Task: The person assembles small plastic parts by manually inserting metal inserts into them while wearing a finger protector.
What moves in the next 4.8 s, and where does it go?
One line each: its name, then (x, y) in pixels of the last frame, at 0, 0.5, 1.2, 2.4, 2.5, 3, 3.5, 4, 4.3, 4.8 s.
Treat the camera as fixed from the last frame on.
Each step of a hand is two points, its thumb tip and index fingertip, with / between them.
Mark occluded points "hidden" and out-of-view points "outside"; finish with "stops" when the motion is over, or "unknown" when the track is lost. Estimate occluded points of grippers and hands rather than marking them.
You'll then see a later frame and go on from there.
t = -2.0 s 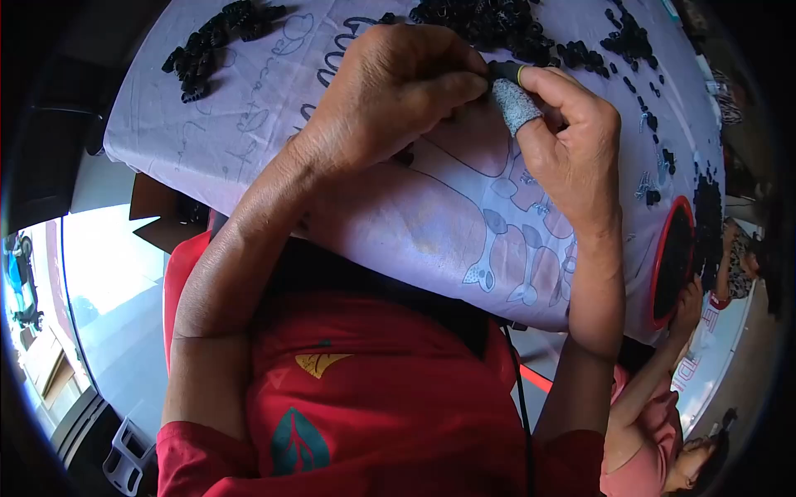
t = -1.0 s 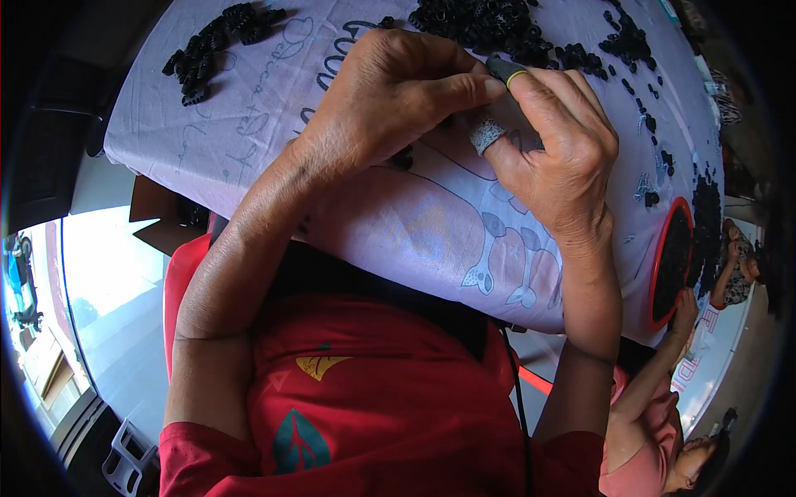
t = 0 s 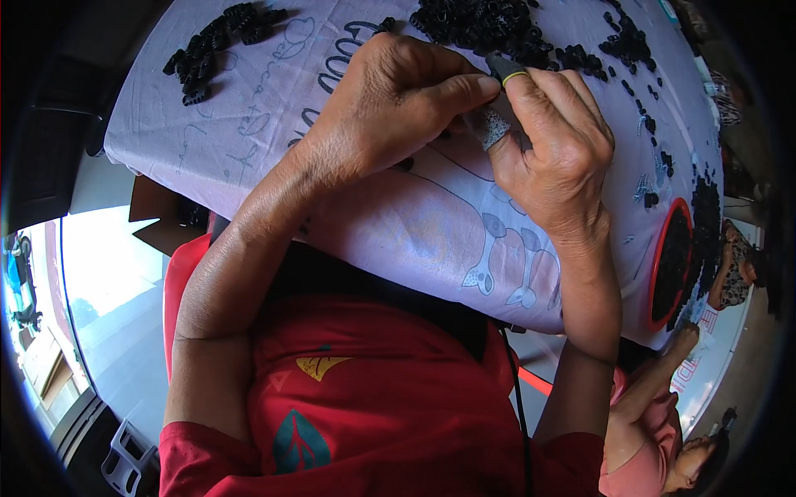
left hand: (489, 88)/(488, 95) (490, 88)/(486, 90) (492, 88)/(490, 94) (488, 89)/(490, 95) (487, 88)/(490, 93) (501, 92)/(496, 102) (495, 100)/(492, 103) (503, 91)/(497, 101) (497, 69)/(497, 74) (446, 39)/(443, 44)
right hand: (520, 110)/(508, 77) (517, 106)/(509, 78) (514, 108)/(513, 68) (519, 109)/(507, 80) (519, 108)/(507, 80) (499, 109)/(508, 67) (523, 112)/(517, 73) (525, 109)/(519, 72) (522, 105)/(530, 68) (510, 108)/(520, 77)

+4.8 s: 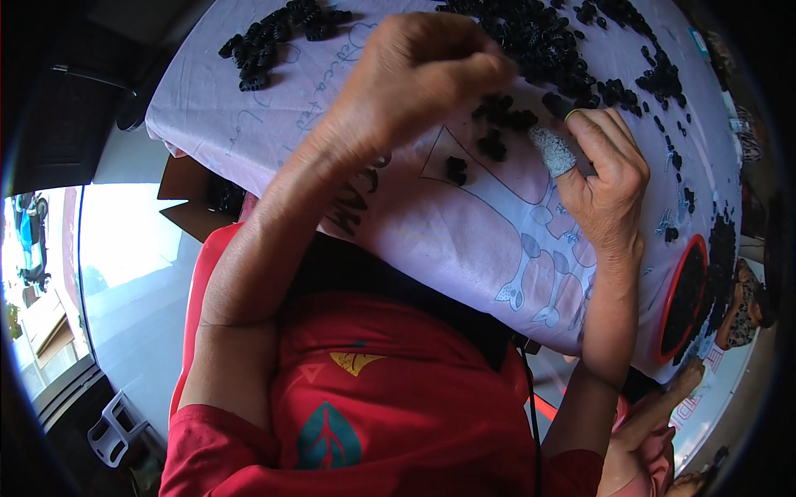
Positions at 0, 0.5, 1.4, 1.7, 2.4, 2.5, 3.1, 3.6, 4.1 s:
small black plastic link cluster: (456, 170) (456, 170) (484, 142) (497, 140) (486, 146) (486, 146) (486, 146) (486, 146) hidden
left hand: (509, 68)/(502, 71) (314, 17)/(301, 12) (461, 151)/(463, 133) (479, 138)/(482, 125) (498, 112)/(498, 102) (500, 123)/(501, 112) (474, 87)/(476, 74) (470, 96)/(469, 80) (541, 140)/(526, 133)
right hand: (553, 137)/(565, 110) (588, 143)/(589, 131) (604, 184)/(603, 172) (595, 179)/(599, 169) (603, 175)/(602, 160) (601, 170)/(600, 157) (597, 171)/(592, 154) (607, 148)/(596, 132) (584, 149)/(584, 123)

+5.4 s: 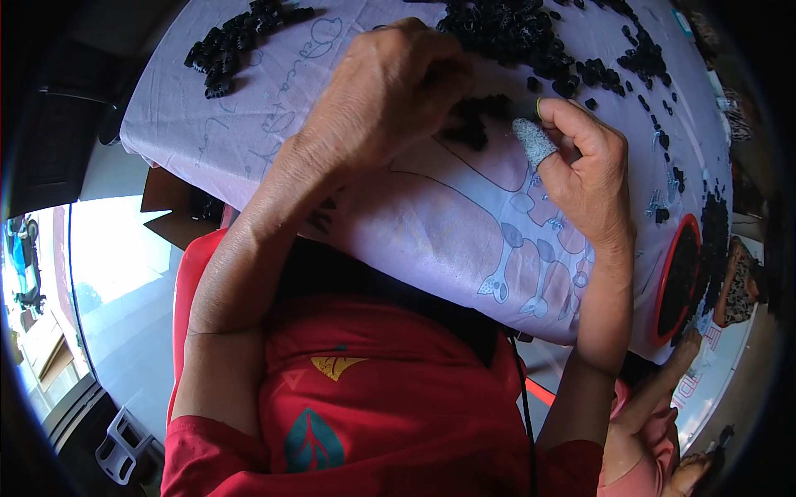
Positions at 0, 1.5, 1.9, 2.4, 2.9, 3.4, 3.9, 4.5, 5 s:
black plastic link with metal insert: hidden hidden hidden hidden hidden hidden (493, 80) (516, 112) (517, 113)
left hand: (457, 78)/(456, 68) (467, 120)/(487, 86) (480, 112)/(509, 84) (461, 64)/(476, 33) (427, 34)/(442, 17) (450, 79)/(455, 57) (486, 92)/(491, 72) (508, 123)/(514, 102) (512, 121)/(512, 103)
right hand: (536, 133)/(531, 108) (552, 130)/(550, 109) (560, 129)/(558, 113) (563, 136)/(561, 128) (552, 135)/(550, 122) (539, 136)/(538, 118) (544, 128)/(544, 101) (551, 123)/(558, 98) (545, 133)/(549, 107)

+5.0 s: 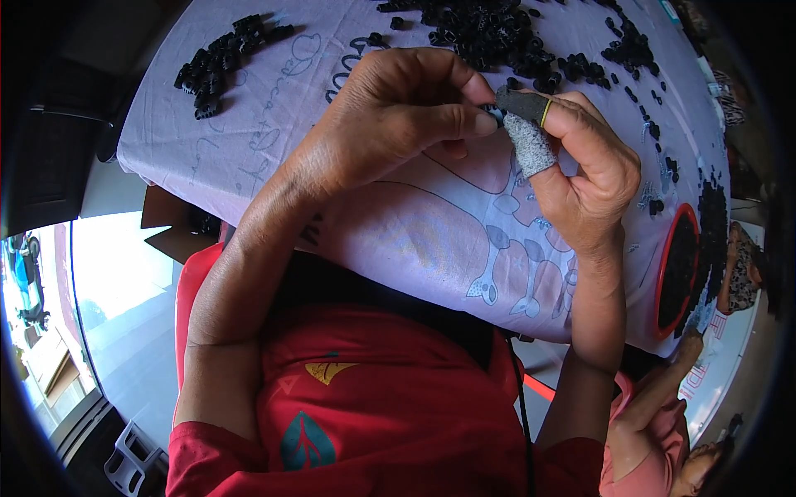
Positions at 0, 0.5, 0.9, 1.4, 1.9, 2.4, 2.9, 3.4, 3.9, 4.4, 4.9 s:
black plastic link with metal insert: (494, 116) (489, 87) (474, 62) (472, 63) (478, 70) (480, 77) (486, 88) (488, 91) (490, 93) (494, 114) (491, 107)
small black plastic link: hidden hidden (501, 106) (483, 106) (489, 109) (499, 108) (499, 101) (503, 103) (515, 99) (507, 109) (505, 108)
left hand: (489, 125)/(489, 106) (481, 96)/(483, 81) (470, 69)/(469, 62) (471, 70)/(470, 62) (474, 79)/(472, 66) (477, 86)/(474, 71) (480, 100)/(480, 83) (483, 103)/(486, 87) (487, 101)/(491, 87) (489, 124)/(495, 108) (490, 113)/(494, 99)
right hand: (524, 134)/(525, 107) (530, 122)/(526, 93) (524, 126)/(514, 99) (508, 125)/(492, 96) (512, 134)/(501, 107) (514, 129)/(505, 101) (515, 123)/(514, 92) (518, 121)/(515, 90) (531, 119)/(519, 89) (531, 124)/(513, 97) (524, 121)/(514, 106)

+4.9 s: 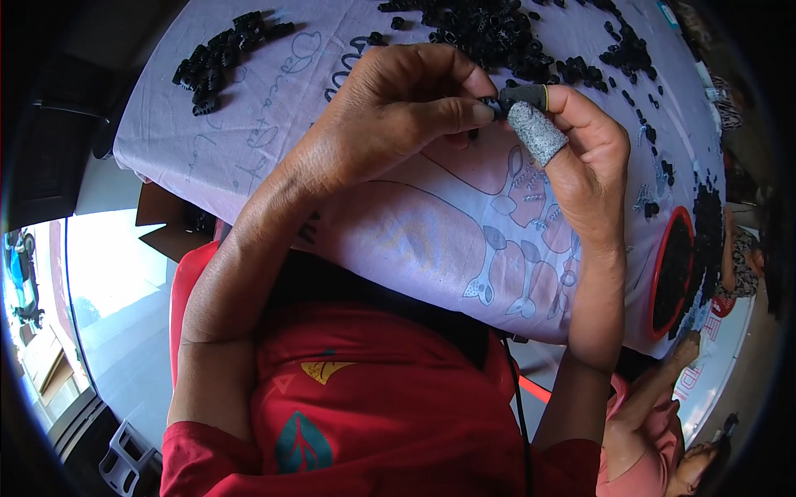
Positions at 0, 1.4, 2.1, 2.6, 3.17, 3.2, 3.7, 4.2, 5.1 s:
black plastic link with metal insert: (490, 108) (494, 118) (491, 121) (493, 115) (497, 122) (498, 123) (494, 122) (497, 102) (500, 106)
left hand: (490, 114)/(494, 101) (483, 122)/(489, 112) (478, 124)/(485, 114) (479, 115)/(485, 101) (485, 126)/(491, 112) (485, 127)/(491, 113) (479, 126)/(488, 111) (489, 108)/(491, 98) (501, 111)/(496, 113)
right hand: (522, 123)/(513, 108) (526, 136)/(523, 113) (510, 136)/(518, 120) (512, 132)/(517, 116) (517, 135)/(522, 128) (517, 137)/(521, 129) (511, 136)/(517, 132) (517, 121)/(520, 86) (496, 142)/(510, 93)

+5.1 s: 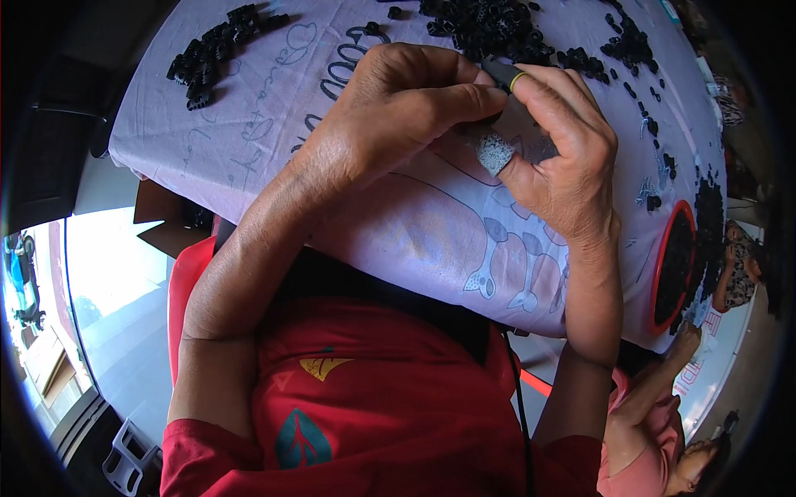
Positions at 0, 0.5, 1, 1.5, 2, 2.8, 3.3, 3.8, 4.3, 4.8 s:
black plastic link with metal insert: (500, 94) (509, 101) (511, 98) (515, 80) (493, 61) (513, 86) hidden hidden hidden hidden
left hand: (501, 99)/(496, 102) (509, 108)/(496, 122) (508, 95)/(502, 116) (507, 65)/(498, 83) (487, 41)/(495, 71) (500, 83)/(496, 102) (229, 7)/(223, 9) (226, 7)/(213, 4) (416, 122)/(413, 107) (420, 101)/(426, 90)
right hand: (497, 132)/(510, 81) (509, 120)/(515, 80) (528, 113)/(519, 80) (529, 100)/(530, 68) (555, 102)/(521, 70) (504, 121)/(518, 73) (542, 111)/(543, 91) (554, 135)/(558, 129) (562, 151)/(549, 130) (557, 147)/(545, 126)

